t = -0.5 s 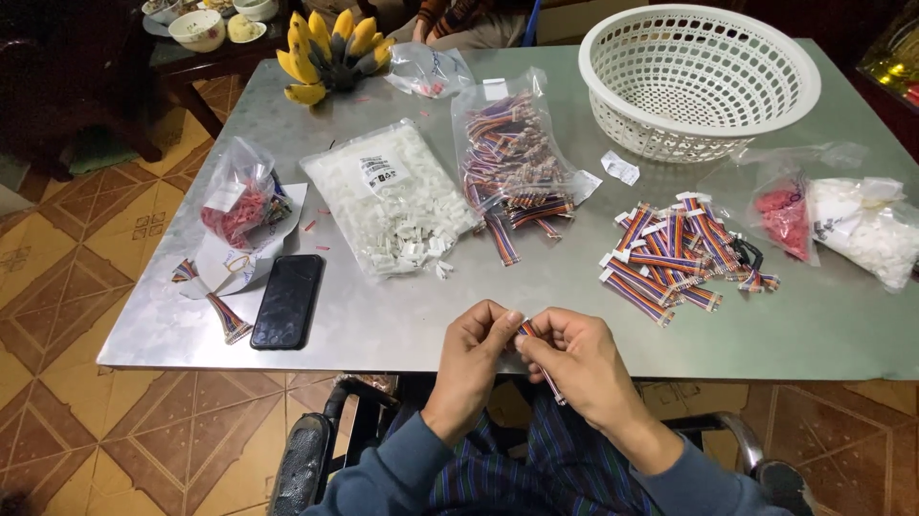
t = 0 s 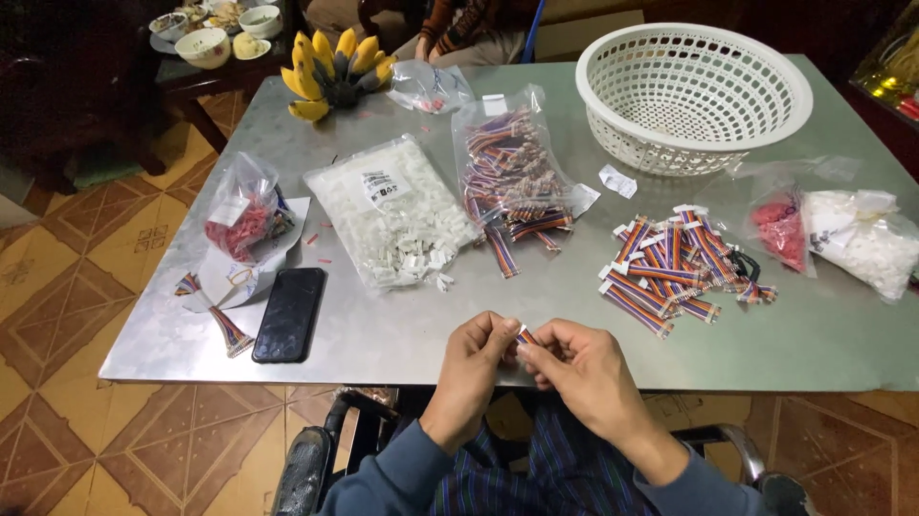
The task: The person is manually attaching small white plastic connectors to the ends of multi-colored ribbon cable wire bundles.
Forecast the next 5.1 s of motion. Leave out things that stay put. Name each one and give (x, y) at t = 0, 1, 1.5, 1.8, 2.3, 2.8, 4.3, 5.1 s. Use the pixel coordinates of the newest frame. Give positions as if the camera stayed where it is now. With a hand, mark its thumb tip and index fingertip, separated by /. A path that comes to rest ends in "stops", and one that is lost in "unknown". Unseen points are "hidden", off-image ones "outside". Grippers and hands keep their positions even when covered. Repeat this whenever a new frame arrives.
multi-colored ribbon cable with white connector: (537, 351) (576, 347) (578, 347) (565, 359) (558, 366) (588, 315) (638, 299) (638, 299)
multi-colored ribbon cable: (501, 251) (487, 233) (515, 269) (541, 304) (537, 309) (524, 310) (548, 329) (545, 361)
left hand: (515, 320)/(510, 349) (475, 267)/(484, 270) (481, 292)/(506, 294) (535, 320)/(535, 333) (532, 321)/(527, 338) (520, 330)/(531, 323) (539, 356)/(524, 319) (535, 373)/(527, 343)
right hand: (520, 348)/(524, 364) (558, 325)/(562, 341) (555, 326)/(557, 336) (539, 344)/(539, 347) (546, 336)/(547, 352) (582, 309)/(578, 312) (531, 340)/(534, 345) (531, 342)/(544, 357)

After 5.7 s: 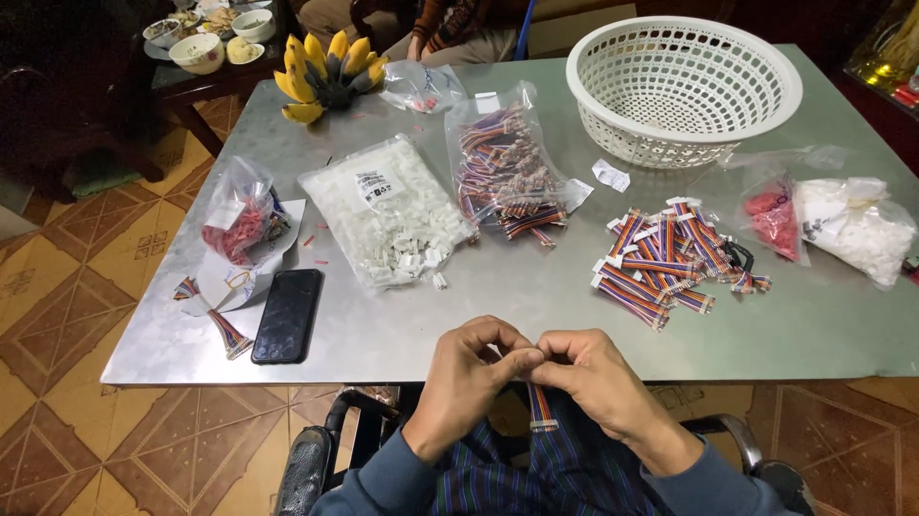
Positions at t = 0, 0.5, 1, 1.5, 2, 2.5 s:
multi-colored ribbon cable: (538, 397) (538, 373) (561, 338) (554, 333) (548, 336) (542, 338)
left hand: (541, 352)/(532, 359) (515, 327)/(513, 338) (495, 308)/(475, 297) (452, 279)/(448, 276) (523, 329)/(523, 330) (511, 320)/(524, 313)
right hand: (522, 368)/(549, 383) (511, 351)/(509, 350) (543, 326)/(541, 328) (543, 328)/(541, 339) (539, 332)/(536, 341) (533, 338)/(530, 347)

